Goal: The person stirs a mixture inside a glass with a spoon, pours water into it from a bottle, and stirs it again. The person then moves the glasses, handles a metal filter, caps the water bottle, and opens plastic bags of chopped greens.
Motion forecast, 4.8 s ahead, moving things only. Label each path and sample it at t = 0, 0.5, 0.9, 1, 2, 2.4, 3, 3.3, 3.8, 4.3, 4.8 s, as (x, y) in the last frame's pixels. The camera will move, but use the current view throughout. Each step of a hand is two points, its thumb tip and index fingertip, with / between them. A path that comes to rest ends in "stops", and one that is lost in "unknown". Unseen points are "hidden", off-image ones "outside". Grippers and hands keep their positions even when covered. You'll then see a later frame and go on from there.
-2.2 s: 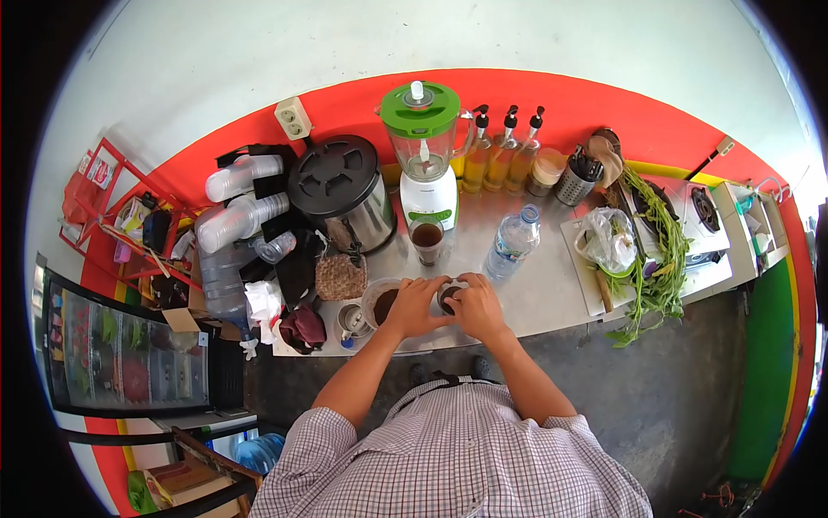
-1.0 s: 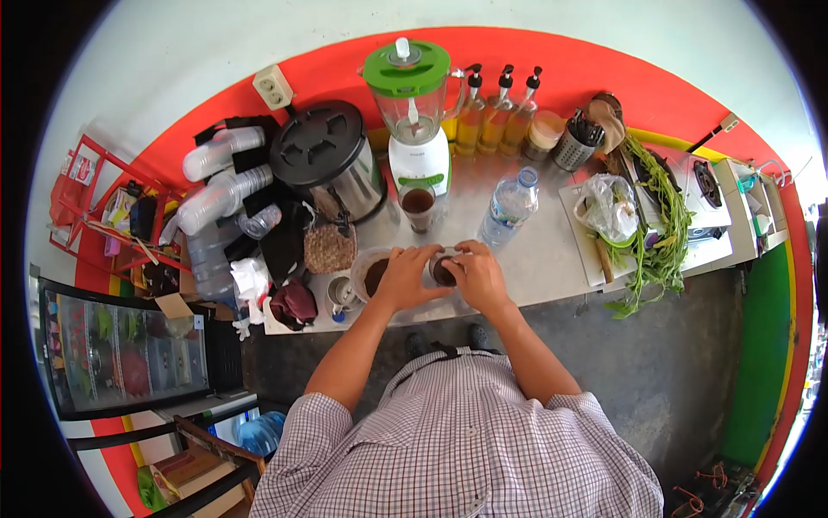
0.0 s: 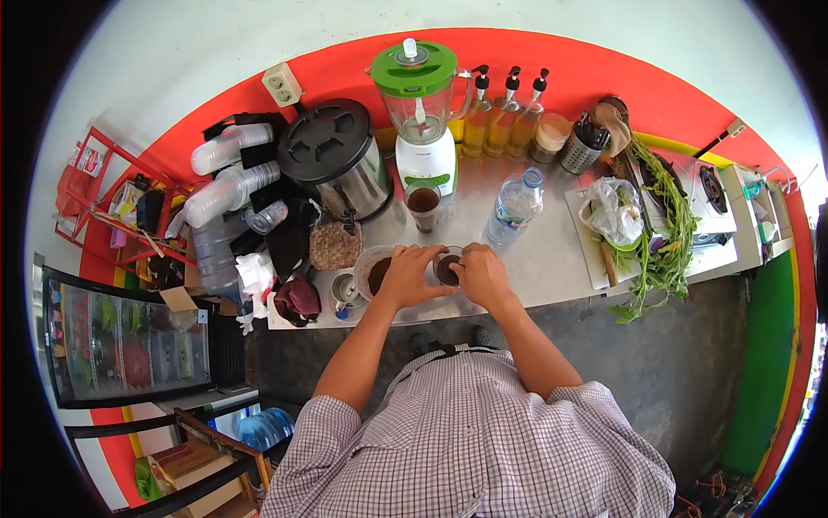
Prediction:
right hand: (453, 267)/(461, 267) (454, 269)/(462, 268) (450, 268)/(459, 268) (447, 262)/(455, 260) (448, 271)/(453, 268) (449, 273)/(454, 267) (452, 269)/(458, 265) (451, 271)/(455, 268) (453, 257)/(458, 253) (450, 259)/(457, 257) (483, 246)/(491, 248)

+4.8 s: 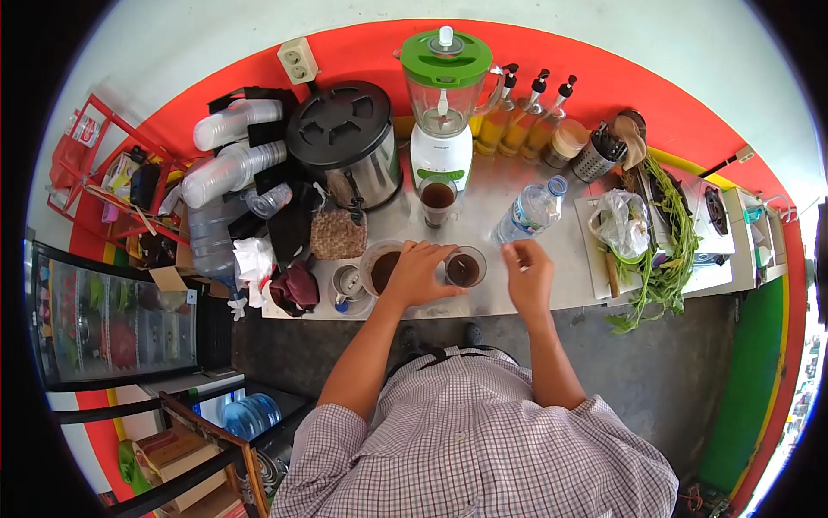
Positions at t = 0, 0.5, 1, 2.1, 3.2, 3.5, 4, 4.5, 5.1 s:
clear plastic water bottle: (529, 212) (531, 212) (550, 227) (543, 296) (542, 297) (542, 299) (545, 301) (542, 302) (528, 292)
right hand: (500, 249)/(506, 252) (507, 226)/(545, 201) (532, 242)/(549, 221) (556, 320)/(535, 293) (552, 318)/(546, 301) (552, 319)/(548, 304) (549, 318)/(548, 308) (549, 322)/(544, 307) (534, 326)/(516, 287)

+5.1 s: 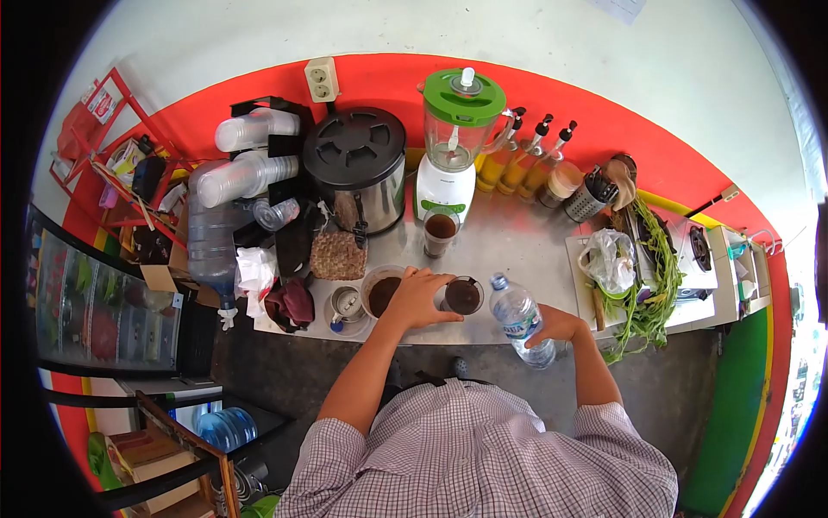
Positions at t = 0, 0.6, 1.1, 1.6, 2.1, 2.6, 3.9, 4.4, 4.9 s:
clear plastic water bottle: (521, 321) (515, 242) stops
right hand: (525, 354)/(509, 317) (491, 263)/(508, 236) (490, 268)/(504, 256) (471, 280)/(476, 281) (464, 297)/(463, 293) (464, 298)/(460, 294) (465, 311)/(465, 295) (473, 303)/(465, 296) (475, 300)/(466, 292)

